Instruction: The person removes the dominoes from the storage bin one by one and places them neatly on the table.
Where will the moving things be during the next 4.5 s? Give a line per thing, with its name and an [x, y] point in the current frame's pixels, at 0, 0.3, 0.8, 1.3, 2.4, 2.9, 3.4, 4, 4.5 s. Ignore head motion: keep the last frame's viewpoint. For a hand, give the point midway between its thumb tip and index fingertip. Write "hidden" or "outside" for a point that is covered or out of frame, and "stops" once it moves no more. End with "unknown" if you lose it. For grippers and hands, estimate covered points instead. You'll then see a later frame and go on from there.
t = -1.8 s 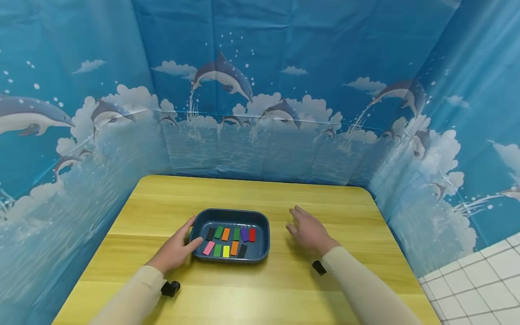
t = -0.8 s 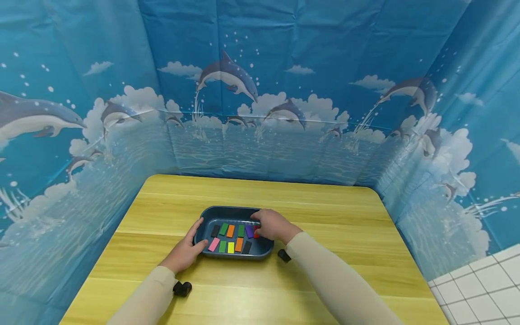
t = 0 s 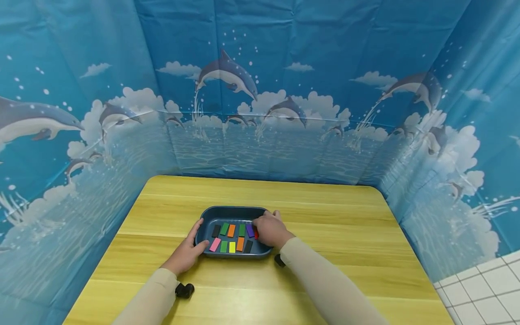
red domino: [257, 234] [255, 230] [268, 214] [290, 223] hidden [290, 223] stops
right hand: [263, 231] [261, 229] [274, 215] [298, 224] [254, 213] [257, 227] [249, 230] stops

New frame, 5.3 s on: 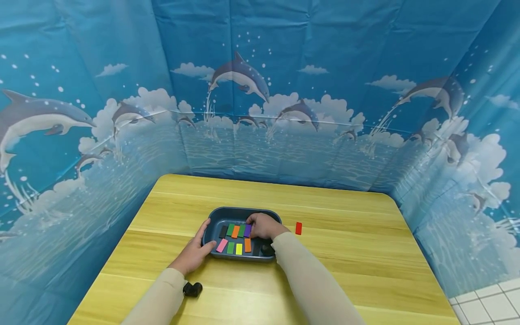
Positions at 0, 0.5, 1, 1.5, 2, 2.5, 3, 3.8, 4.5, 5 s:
purple domino: [248, 230] [248, 230] [248, 226] [291, 209] [312, 225] [308, 228] stops
right hand: [256, 231] [255, 232] [257, 227] [299, 211] [321, 227] [317, 230] [315, 231] [315, 230] [302, 207] [254, 210]

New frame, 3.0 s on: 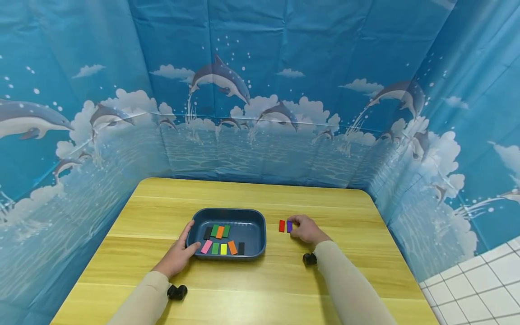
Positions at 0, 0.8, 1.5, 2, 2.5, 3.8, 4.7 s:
green domino: [226, 231] [226, 231] [226, 231] [226, 231] [226, 231] [228, 230] [266, 204]
right hand: [297, 228] [297, 227] [284, 205] [238, 209] [233, 226] [235, 231] [274, 205]

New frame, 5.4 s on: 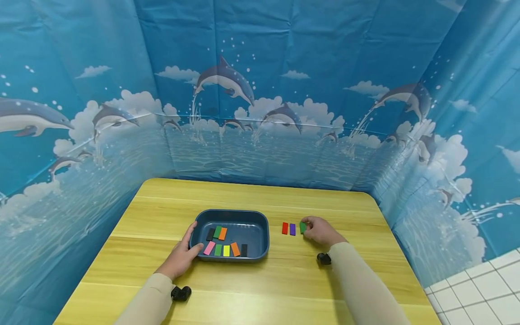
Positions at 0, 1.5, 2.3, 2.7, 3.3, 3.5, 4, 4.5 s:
right hand: [312, 228] [309, 230] [270, 209] [247, 229] [231, 221] [231, 229] [231, 234] [230, 234]

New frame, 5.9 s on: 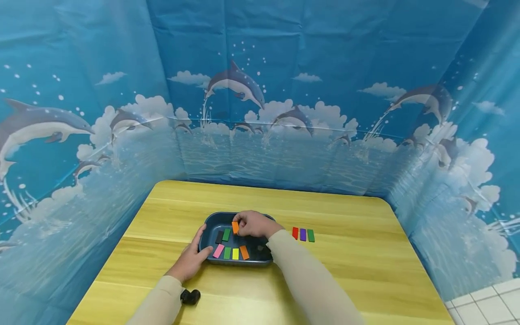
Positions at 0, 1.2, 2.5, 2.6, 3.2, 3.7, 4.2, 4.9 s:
orange domino: [236, 227] [321, 235] stops
right hand: [244, 228] [329, 236] [327, 237] [327, 237] [326, 237] [313, 214] [257, 221] [257, 223]

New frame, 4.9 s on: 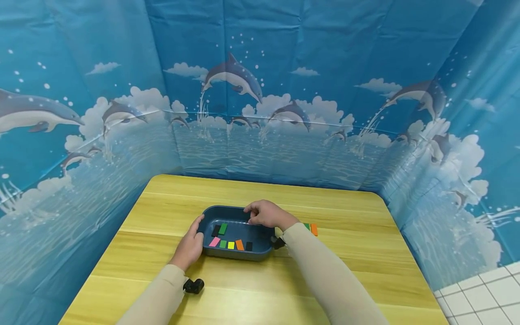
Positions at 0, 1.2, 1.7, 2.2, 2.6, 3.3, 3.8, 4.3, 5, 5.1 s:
black domino: [249, 246] [248, 245] [247, 243] [249, 226] [308, 215] [322, 230] stops
right hand: [254, 217] [257, 246] [257, 243] [261, 226] [318, 217] [332, 231] [326, 221] [260, 207] [235, 224] [235, 227]

